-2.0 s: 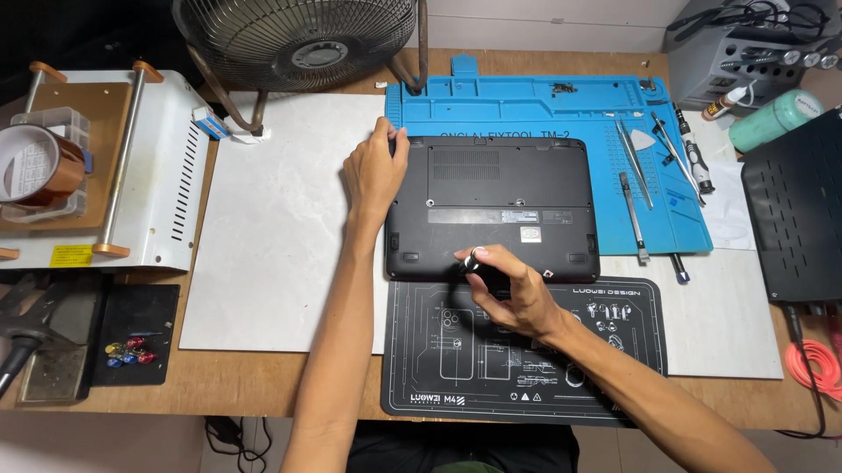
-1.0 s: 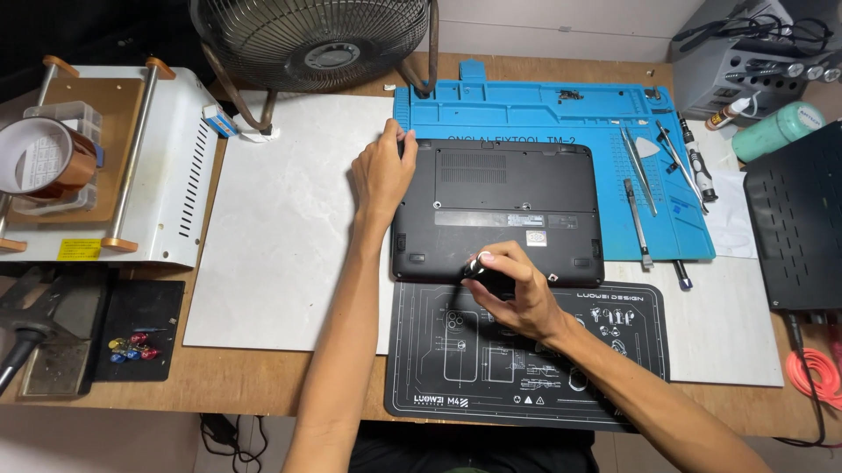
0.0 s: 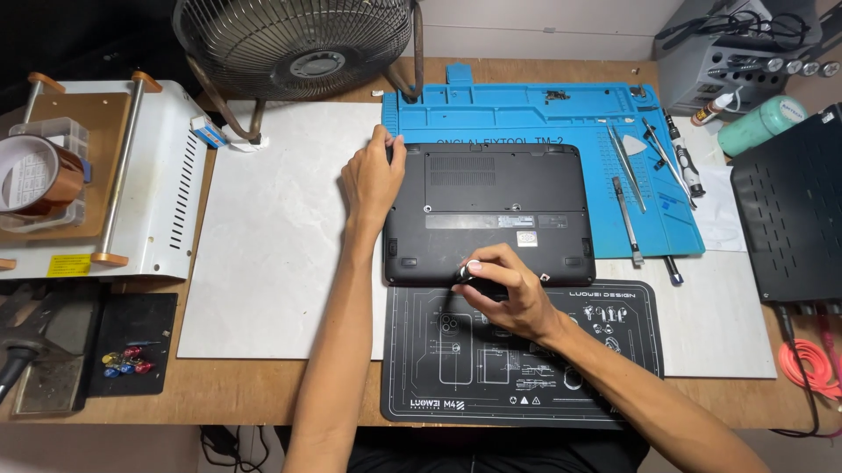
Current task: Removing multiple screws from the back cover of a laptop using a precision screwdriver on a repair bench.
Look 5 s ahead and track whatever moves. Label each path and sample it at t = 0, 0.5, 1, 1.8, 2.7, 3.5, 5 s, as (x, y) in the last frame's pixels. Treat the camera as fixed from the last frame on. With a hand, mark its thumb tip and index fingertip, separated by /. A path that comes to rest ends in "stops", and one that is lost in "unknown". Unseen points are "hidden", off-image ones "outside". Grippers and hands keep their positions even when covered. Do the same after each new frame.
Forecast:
black precision screwdriver: (467, 272) (470, 268) (467, 273) (468, 266) (510, 254) (512, 237) (514, 239)
tiny black screw: hidden hidden hidden hidden (470, 237) (484, 195) hidden
left hand: (400, 138)/(392, 149) (401, 139)/(393, 149) (400, 139)/(392, 150) (399, 138)/(391, 150) (397, 139)/(390, 147) (482, 206)/(494, 193) (466, 106)/(465, 64)
right hand: (463, 283)/(470, 264) (463, 284)/(470, 262) (463, 284)/(470, 264) (464, 280)/(472, 253) (492, 253)/(500, 243) (497, 236)/(510, 228) (498, 243)/(511, 230)

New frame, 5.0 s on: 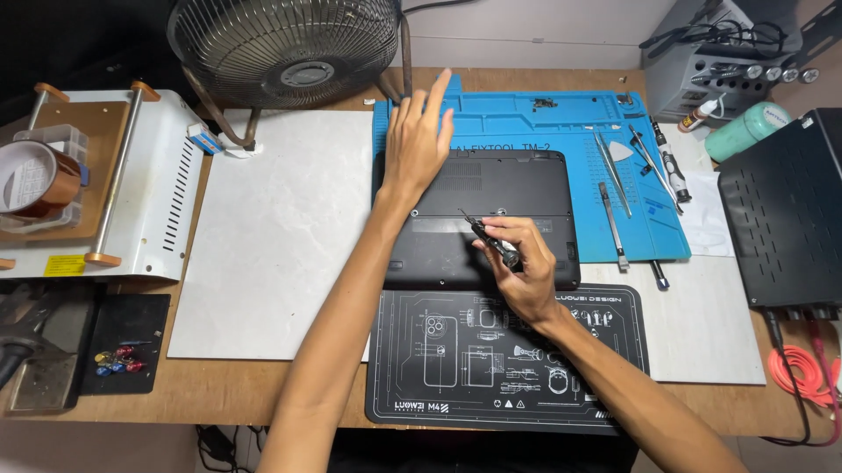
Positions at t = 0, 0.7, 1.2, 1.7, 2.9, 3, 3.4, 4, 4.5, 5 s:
black precision screwdriver: (492, 240) (491, 239) (492, 241) (492, 242) (493, 241) (495, 237) (515, 227) (487, 255) (566, 260) (559, 269)
left hand: (449, 111)/(446, 71) outside/(468, 5) outside/(466, 5) outside/(461, 7) unknown
right hand: (477, 245)/(489, 232) (477, 238)/(486, 231) (477, 240)/(486, 232) (475, 247)/(488, 233) (478, 240)/(488, 231) (483, 238)/(492, 230) (506, 232)/(509, 217) (476, 268)/(507, 241) (558, 263)/(599, 246) (541, 273)/(581, 260)

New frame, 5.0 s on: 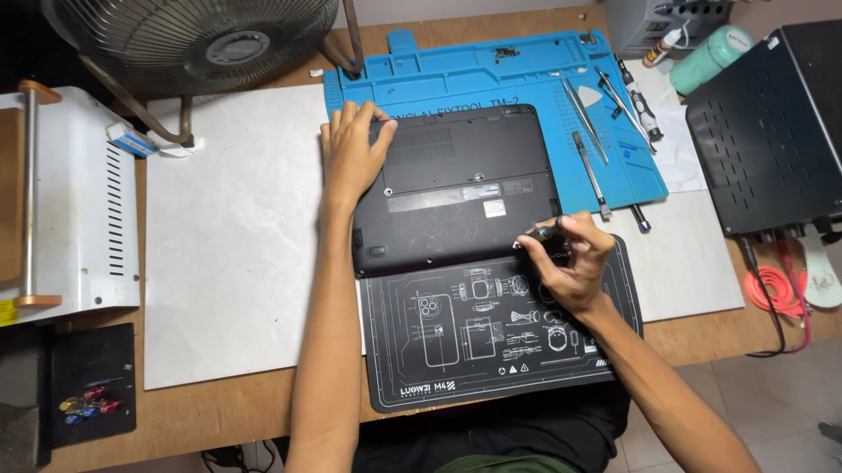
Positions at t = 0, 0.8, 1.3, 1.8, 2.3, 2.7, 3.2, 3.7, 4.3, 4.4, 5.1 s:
left hand: (394, 125)/(384, 128) (403, 120)/(382, 126) (405, 115)/(383, 127) (405, 116)/(382, 127) (403, 117)/(382, 127) (404, 117)/(383, 127) (404, 116)/(383, 127) (403, 116)/(382, 126) (403, 117)/(382, 128) (403, 117)/(382, 127) (498, 220)/(497, 218)

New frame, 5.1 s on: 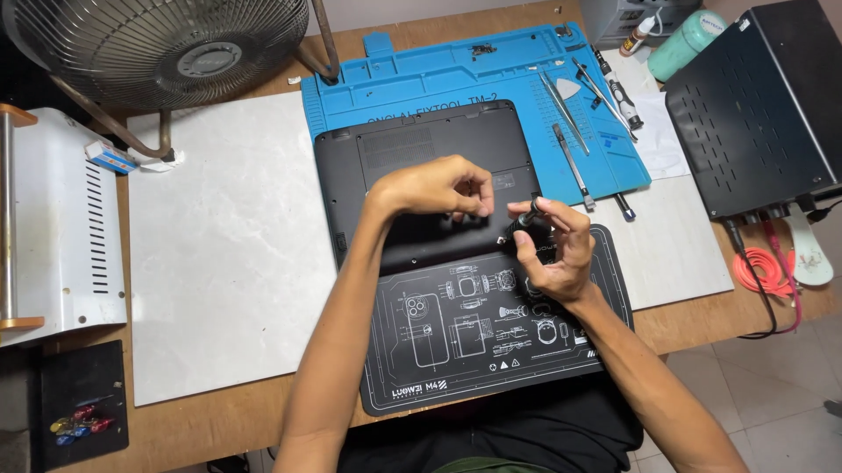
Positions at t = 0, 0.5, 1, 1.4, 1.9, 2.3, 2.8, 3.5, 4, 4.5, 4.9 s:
black precision screwdriver: (525, 219) (518, 222) (523, 217) (523, 218) (517, 222) (517, 220) (540, 215) (537, 219) (543, 218) (541, 223) (540, 224)
tiny black screw: hidden hidden hidden hidden hidden hidden (499, 209) (494, 210) (470, 162) hidden hidden
left hand: (483, 215)/(482, 213) (494, 209)/(503, 202) (495, 207)/(505, 198) (494, 208)/(504, 199) (492, 211)/(501, 201) (488, 217)/(498, 205) (487, 222)/(502, 206) (489, 218)/(495, 210) (465, 164)/(470, 156) (384, 110)/(388, 96) (380, 111)/(385, 95)
right hand: (514, 230)/(538, 205) (509, 233)/(531, 211) (514, 228)/(535, 205) (510, 228)/(533, 204) (509, 231)/(533, 205) (511, 231)/(534, 204) (528, 217)/(545, 202) (523, 219)/(543, 213) (528, 217)/(547, 212) (525, 222)/(541, 216) (524, 222)/(542, 216)

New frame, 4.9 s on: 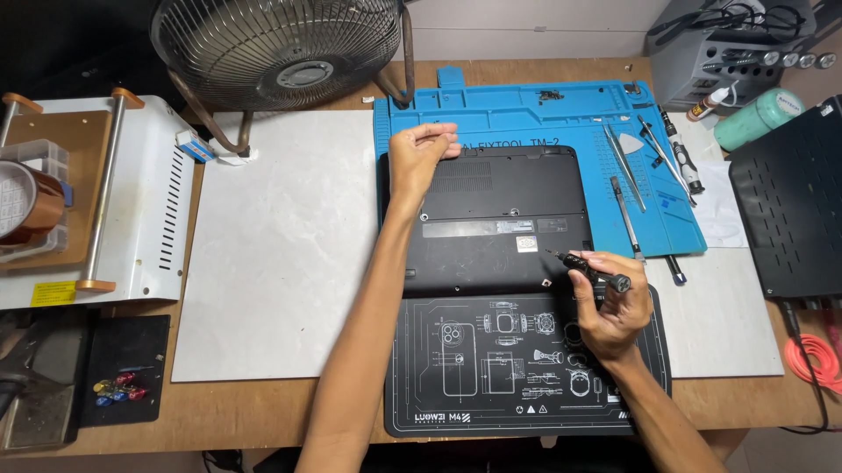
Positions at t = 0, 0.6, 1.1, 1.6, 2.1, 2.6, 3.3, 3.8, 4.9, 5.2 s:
left hand: (449, 139)/(456, 125) (398, 142)/(412, 109) (413, 137)/(429, 112) (450, 140)/(444, 128) (442, 139)/(440, 128) (432, 138)/(439, 127) (433, 142)/(440, 133) (434, 142)/(440, 127) stops

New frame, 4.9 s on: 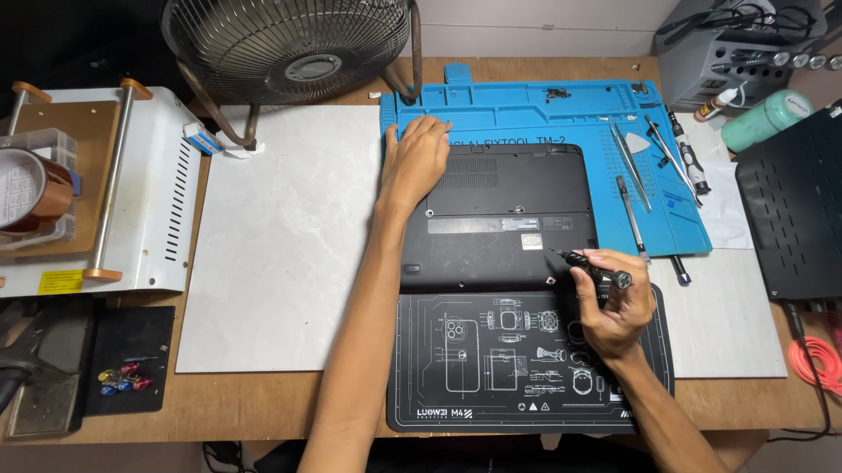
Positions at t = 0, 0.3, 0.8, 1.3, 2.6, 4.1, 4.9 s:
left hand: (444, 137)/(451, 129) (445, 135)/(448, 128) (445, 136)/(444, 128) (445, 136)/(444, 128) (437, 129)/(437, 130) (450, 129)/(444, 131) (423, 124)/(419, 123)

